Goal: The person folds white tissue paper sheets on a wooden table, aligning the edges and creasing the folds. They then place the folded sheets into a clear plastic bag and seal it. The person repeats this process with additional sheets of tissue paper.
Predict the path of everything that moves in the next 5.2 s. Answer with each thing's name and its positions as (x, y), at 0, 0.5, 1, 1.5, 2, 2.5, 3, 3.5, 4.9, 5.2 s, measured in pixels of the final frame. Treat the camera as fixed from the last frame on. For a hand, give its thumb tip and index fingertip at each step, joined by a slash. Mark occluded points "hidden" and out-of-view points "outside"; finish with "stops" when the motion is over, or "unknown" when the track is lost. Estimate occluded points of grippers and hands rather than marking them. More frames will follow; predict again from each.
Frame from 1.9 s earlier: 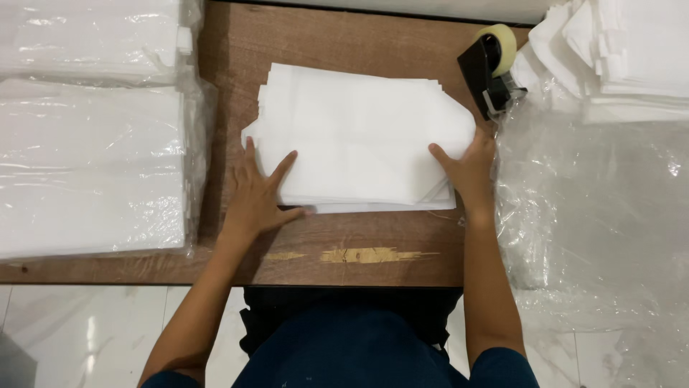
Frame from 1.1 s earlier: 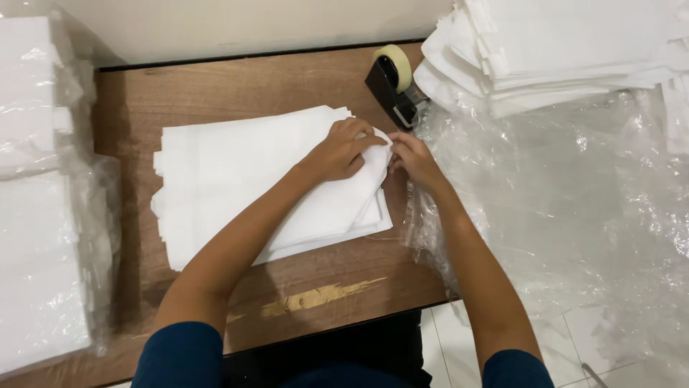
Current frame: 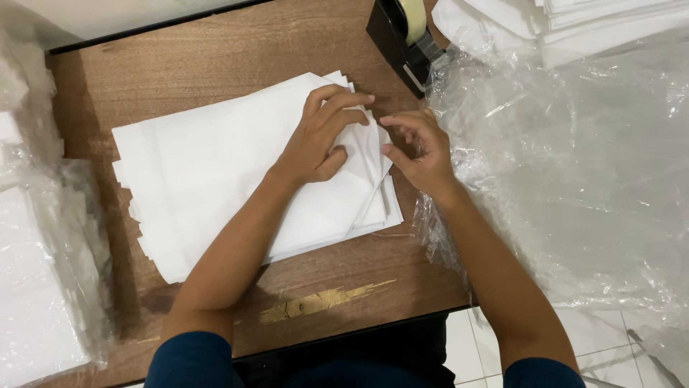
stack of white sheets: (256, 175) (257, 173) (258, 173) (256, 173) (260, 174) (259, 175) (261, 176) (261, 176) (238, 211) (237, 211)
left hand: (341, 148)/(369, 123) (361, 147)/(342, 143) (344, 147)/(378, 129) (353, 155)/(351, 148) (348, 158)/(364, 140) (363, 151)/(351, 147) (349, 151)/(355, 143) (364, 152)/(350, 148) (260, 221)/(229, 171) (234, 213)/(178, 163)
right hand: (380, 144)/(386, 119) (402, 124)/(392, 110) (405, 136)/(394, 119) (406, 127)/(396, 114) (389, 136)/(388, 117) (404, 132)/(390, 118) (404, 133)/(388, 120) (410, 132)/(391, 114) (332, 177)/(363, 142) (349, 192)/(384, 161)

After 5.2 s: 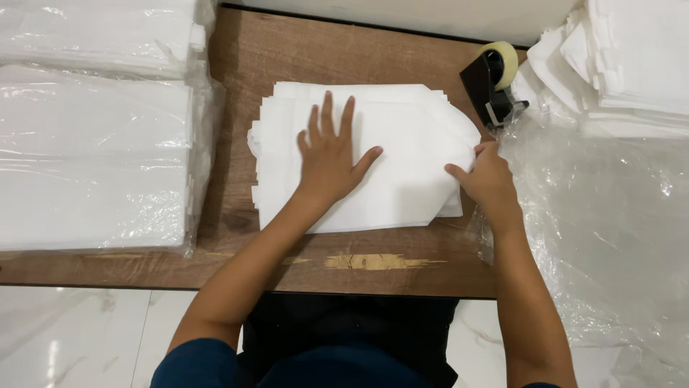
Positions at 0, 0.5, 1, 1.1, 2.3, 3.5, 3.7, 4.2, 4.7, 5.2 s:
stack of white sheets: (361, 155) (366, 152) (358, 150) (357, 145) (350, 121) (353, 124) (355, 125) stops
left hand: (381, 147)/(348, 100) (337, 246)/(282, 169) (316, 225)/(251, 160) (302, 198)/(248, 164) (252, 135)/(244, 130) (255, 141)/(257, 121) (244, 144)/(244, 120) (255, 143)/(253, 126) (253, 148)/(248, 128) (252, 148)/(258, 131)
right hand: (449, 167)/(478, 154) (467, 139)/(487, 134) (417, 143)/(431, 113) (354, 153)/(348, 132) (276, 142)/(286, 143) (283, 132)/(280, 130) (286, 134)/(282, 131) (287, 131)/(264, 123) (287, 134)/(267, 134) (289, 134)/(261, 128)

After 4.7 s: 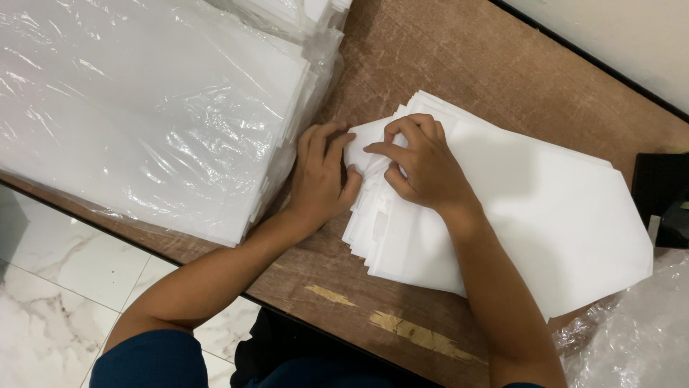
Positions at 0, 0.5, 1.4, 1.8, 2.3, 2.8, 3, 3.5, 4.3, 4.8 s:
stack of white sheets: (495, 207) (495, 207) (493, 205) (492, 205) (492, 204) (490, 202) (491, 201) (485, 207) (495, 255) (500, 260)
left hand: (349, 165)/(354, 142) (348, 168)/(364, 152) (337, 151)/(353, 139) (345, 156)/(366, 151) (342, 150)/(365, 137) (330, 147)/(349, 142) (341, 152)/(349, 155) (349, 159)/(349, 156) (385, 206)/(388, 162) (420, 322)/(434, 251)
right hand: (396, 165)/(371, 152) (397, 165)/(368, 143) (397, 166)/(370, 130) (397, 165)/(367, 133) (397, 164)/(376, 142) (401, 163)/(383, 151) (402, 162)/(393, 156) (385, 172)/(377, 169) (597, 285)/(683, 243) (583, 294)/(653, 300)

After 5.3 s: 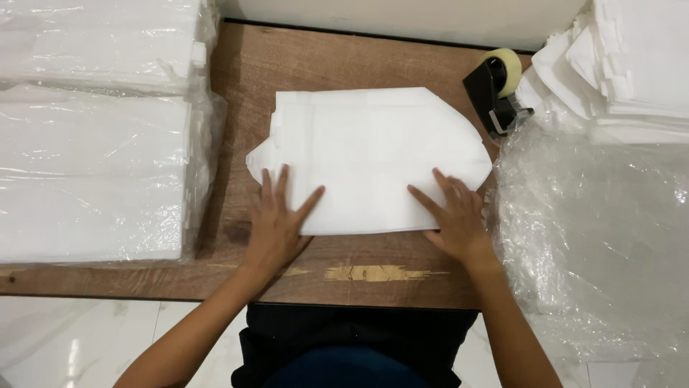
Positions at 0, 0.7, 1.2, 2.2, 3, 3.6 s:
stack of white sheets: (371, 162) (375, 151) (373, 166) (407, 117) (439, 123) (462, 120)
left hand: (311, 234)/(321, 185) (344, 106)/(325, 78) (348, 134)/(330, 98) (361, 186)/(389, 214) (412, 103)/(377, 89) (444, 165)/(433, 127)
right hand: (424, 228)/(409, 188) (454, 159)/(461, 177) (444, 164)/(473, 162) (461, 121)/(483, 117) (451, 199)/(443, 198) (582, 223)/(634, 206)

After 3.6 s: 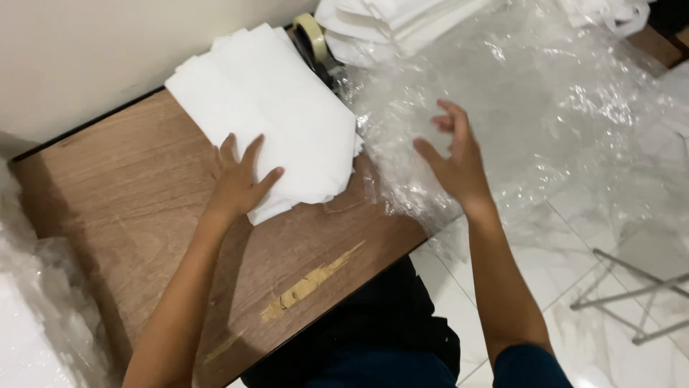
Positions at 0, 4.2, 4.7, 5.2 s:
left hand: (282, 168)/(257, 140) (446, 179)/(432, 139) (442, 154)/(433, 152) (371, 83)/(405, 57)

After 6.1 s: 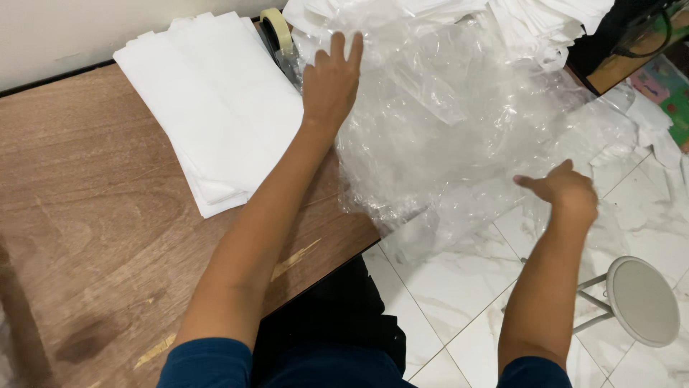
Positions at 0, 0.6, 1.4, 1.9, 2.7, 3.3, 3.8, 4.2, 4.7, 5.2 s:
clear plastic bag: (436, 97) (336, 60) (97, 94) (49, 161) (107, 210) (73, 202) (64, 253) (60, 313) (95, 307) (118, 290)
left hand: (329, 74)/(353, 38) (283, 116)/outside (112, 129)/(77, 107) outside outside outside (206, 292)/(205, 324) (199, 360)/(203, 373) (191, 387)/outside (235, 372)/(238, 382)
right hand: (518, 171)/(576, 149) (367, 73)/(397, 5) (336, 123)/(326, 107) (341, 123)/(331, 107) (249, 202)/(250, 157) (266, 120)/(263, 89) (137, 308)/(92, 226) (151, 281)/(115, 272) (173, 216)/(152, 191) (136, 217)/(127, 191)

